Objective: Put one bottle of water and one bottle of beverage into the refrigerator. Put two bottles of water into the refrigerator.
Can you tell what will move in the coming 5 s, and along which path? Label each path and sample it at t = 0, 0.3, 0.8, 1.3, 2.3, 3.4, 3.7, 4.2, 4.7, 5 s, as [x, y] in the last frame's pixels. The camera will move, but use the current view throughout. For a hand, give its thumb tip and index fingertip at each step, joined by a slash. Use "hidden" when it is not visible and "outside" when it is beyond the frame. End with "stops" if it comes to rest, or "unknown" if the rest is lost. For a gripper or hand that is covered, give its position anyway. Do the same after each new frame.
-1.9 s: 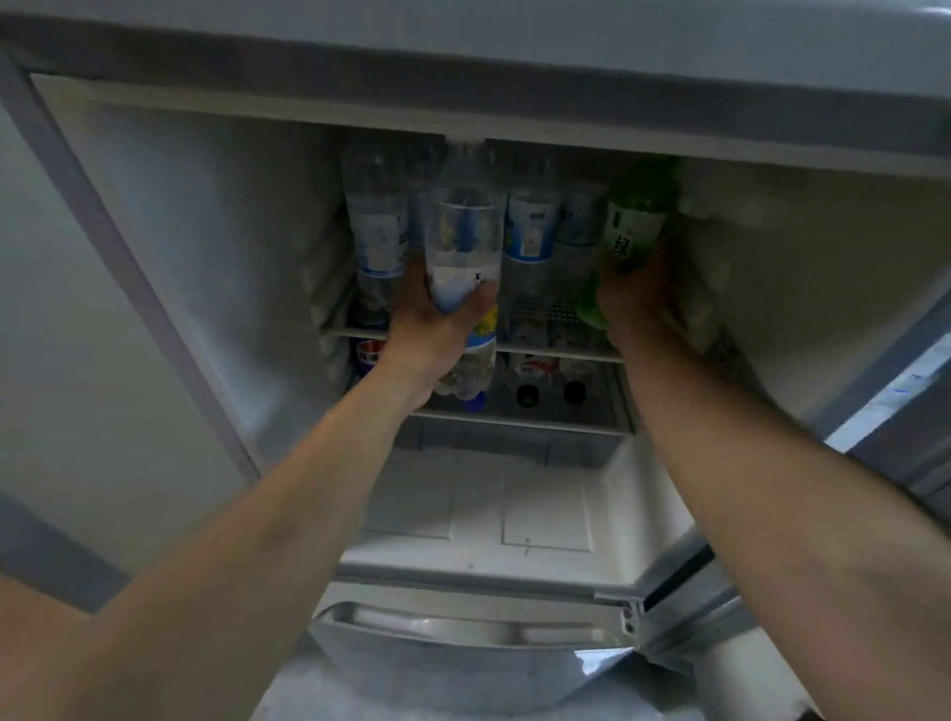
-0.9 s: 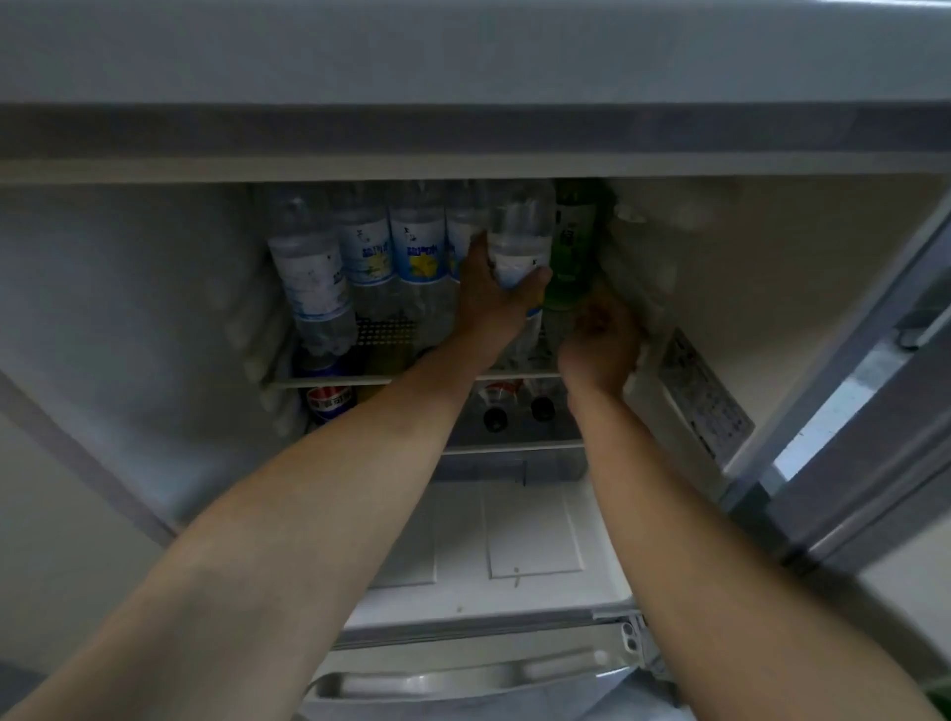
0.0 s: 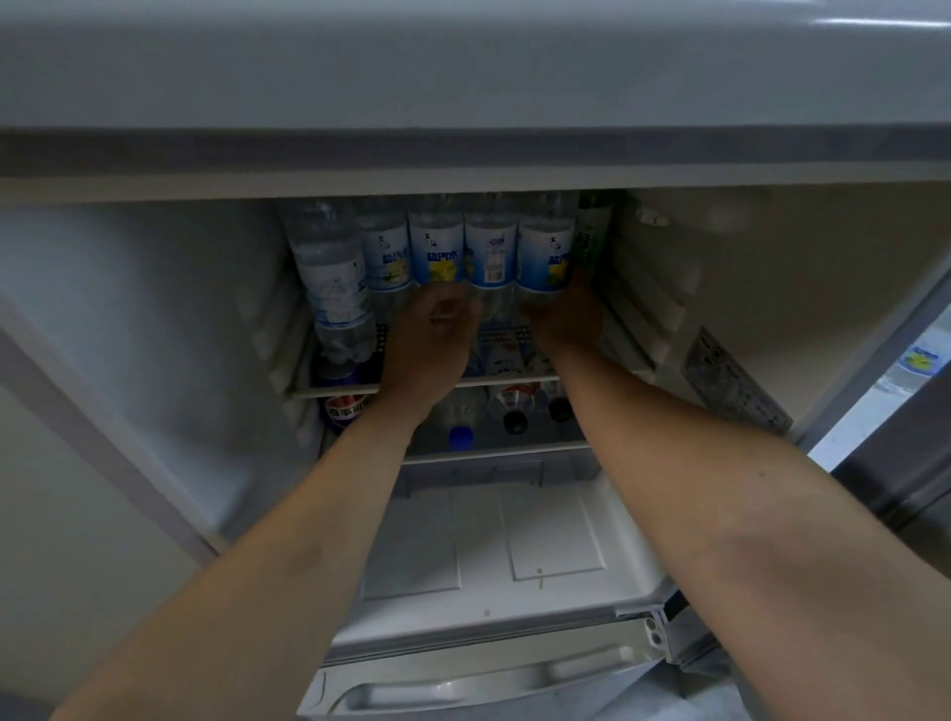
left hand: [473, 303]/[475, 296] [478, 324]/[484, 319] [545, 414]/[555, 413] outside outside outside outside outside outside outside
right hand: [518, 302]/[558, 272] [528, 307]/[564, 282] [614, 433]/[624, 421] outside unknown

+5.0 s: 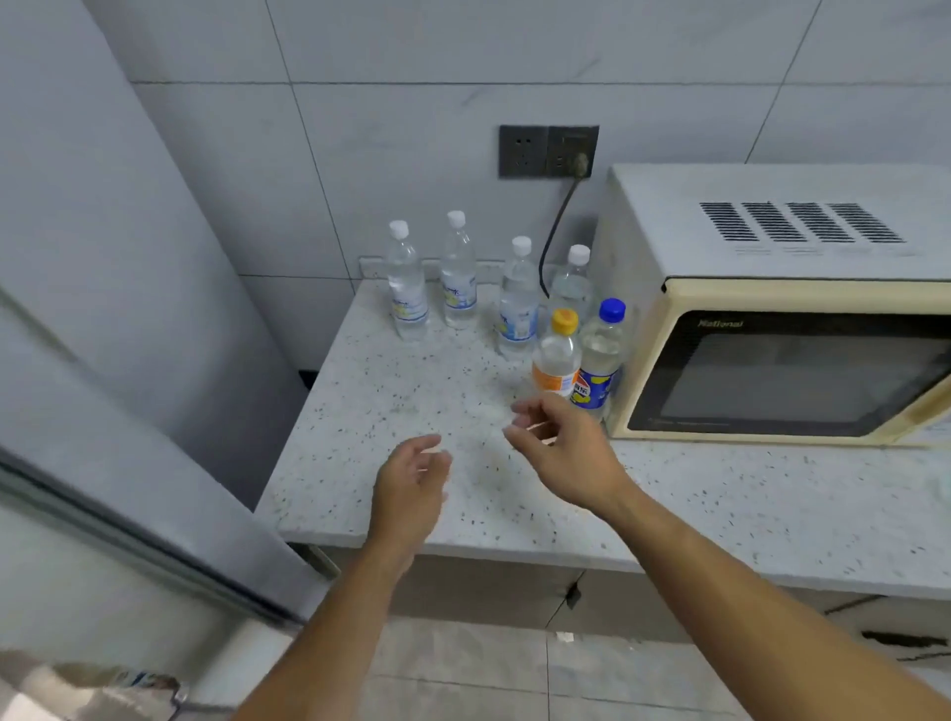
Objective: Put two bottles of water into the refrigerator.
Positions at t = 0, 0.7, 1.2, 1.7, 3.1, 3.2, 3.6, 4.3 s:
clear water bottle with white cap: [406, 285] [405, 287] [412, 310] [413, 405] [377, 619] [353, 694] outside outside
clear water bottle with white cap: [519, 300] [516, 307] [509, 314] [475, 383] [458, 539] [444, 580] outside outside
left hand: [447, 450]/[444, 434] [425, 252]/[401, 219] [421, 273]/[420, 268] [410, 351]/[402, 321] [411, 657]/[373, 603] outside/[340, 683] outside outside
right hand: [508, 429]/[511, 415] [511, 249]/[519, 240] [493, 269]/[498, 254] [458, 333]/[472, 315] [445, 580]/[448, 538] [427, 639]/[427, 590] outside outside

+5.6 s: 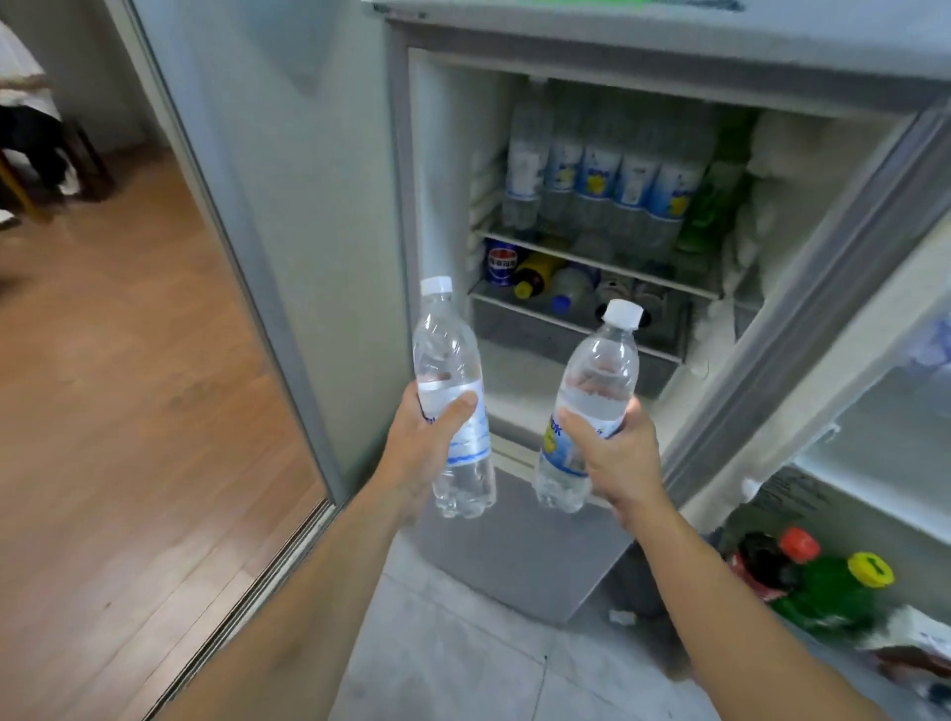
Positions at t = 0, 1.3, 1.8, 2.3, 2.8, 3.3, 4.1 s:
clear water bottle with white cap: [452, 401] [564, 172] [560, 181] [560, 176] [557, 176] [557, 176] hidden
clear water bottle with white cap: [588, 409] [612, 187] [603, 188] [601, 186] [602, 188] [601, 185] hidden
left hand: [474, 398]/[458, 381] [580, 184]/[546, 151] [567, 208]/[539, 191] [547, 208]/[535, 200] [512, 201]/[510, 179] [523, 218]/[518, 188] [632, 502]/[639, 480]
right hand: [559, 414]/[576, 396] [596, 168]/[627, 162] [573, 206]/[607, 199] [576, 206]/[608, 197] [580, 213]/[609, 207] [587, 214]/[610, 213] [690, 645]/[708, 653]

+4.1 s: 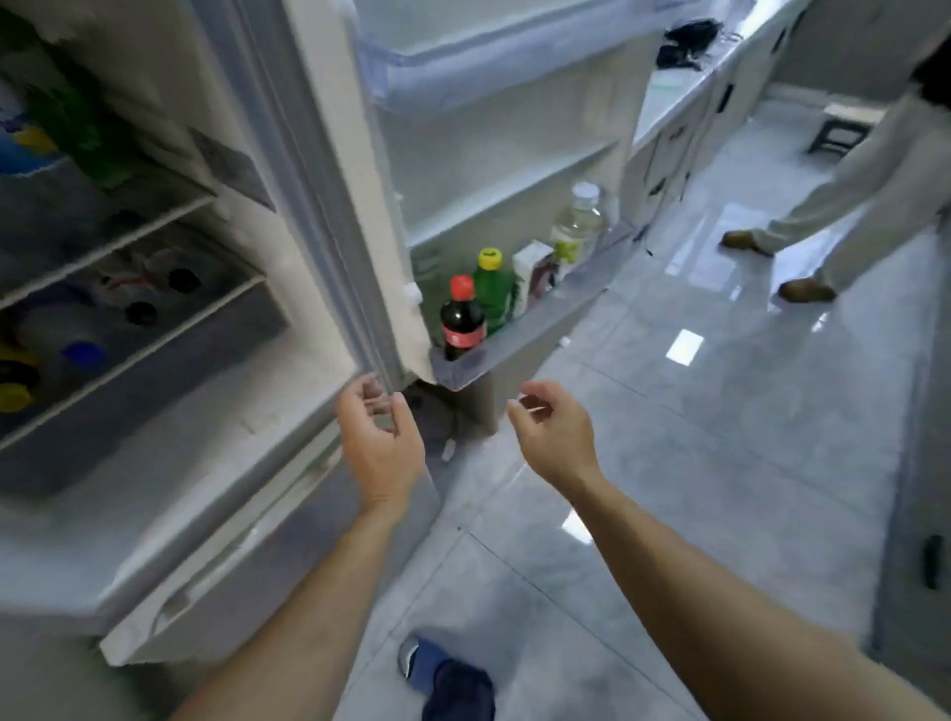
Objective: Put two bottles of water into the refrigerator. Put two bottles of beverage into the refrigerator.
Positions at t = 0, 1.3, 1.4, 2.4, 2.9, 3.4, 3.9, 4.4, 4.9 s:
orange-label bottle with yellow cap: hidden [514, 134] [514, 134] [514, 134] [514, 134] [514, 134] [511, 134] [505, 151] [501, 180]
blue-label Pepsi bottle with blue cap: hidden [530, 114] [530, 114] [530, 114] [530, 114] [530, 114] [531, 123] [524, 128] [528, 143]
left hand: [391, 393]/[374, 378] [617, 428]/[610, 431] [634, 419]/[627, 422] [637, 305]/[637, 305] [631, 263]/[632, 260] [586, 140]/[580, 138] [566, 78]/[526, 64] [556, 89]/[535, 83] [553, 115]/[526, 110]
right hand: [510, 405]/[518, 395] [865, 685]/[869, 700] [889, 638]/[893, 652] [807, 289]/[811, 297] [716, 236]/[719, 239] [611, 114]/[604, 113] [556, 39]/[538, 24] [551, 47]/[540, 49] [560, 78]/[544, 49]

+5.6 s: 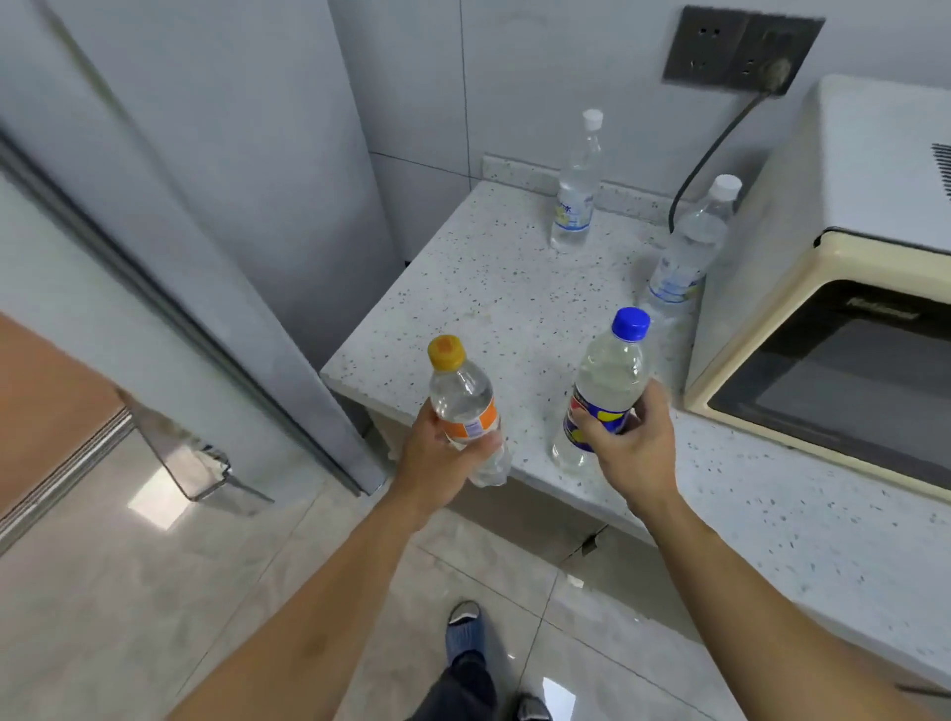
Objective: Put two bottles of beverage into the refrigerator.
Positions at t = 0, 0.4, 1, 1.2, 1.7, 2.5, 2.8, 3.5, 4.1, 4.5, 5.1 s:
orange-label bottle with yellow cap: [468, 413] [313, 597] outside outside outside outside outside outside outside outside outside
blue-label Pepsi bottle with blue cap: [602, 394] [452, 508] [105, 658] [9, 658] outside outside outside outside outside outside outside
left hand: [503, 437]/[476, 397] [352, 609]/[315, 569] outside outside outside outside outside outside outside [13, 8]/outside [43, 26]/outside
right hand: [575, 413]/[615, 378] [426, 553]/[445, 498] outside/[43, 668] outside outside outside outside outside outside outside [96, 22]/outside

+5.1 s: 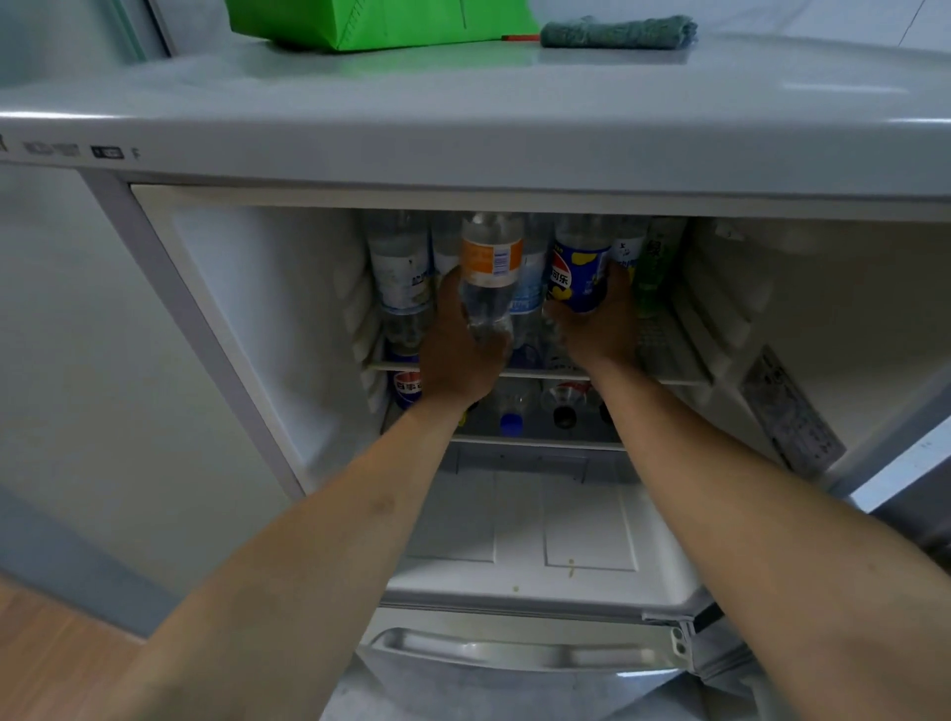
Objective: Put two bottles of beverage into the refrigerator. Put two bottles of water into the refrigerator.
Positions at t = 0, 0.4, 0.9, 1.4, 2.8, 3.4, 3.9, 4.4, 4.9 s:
left hand: [508, 322]/[468, 268] [502, 320]/[457, 282] [503, 329]/[461, 298] [499, 415]/[470, 386] outside outside outside outside outside
right hand: [547, 301]/[594, 261] [548, 307]/[596, 279] [550, 314]/[590, 288] [591, 408]/[612, 385] unknown

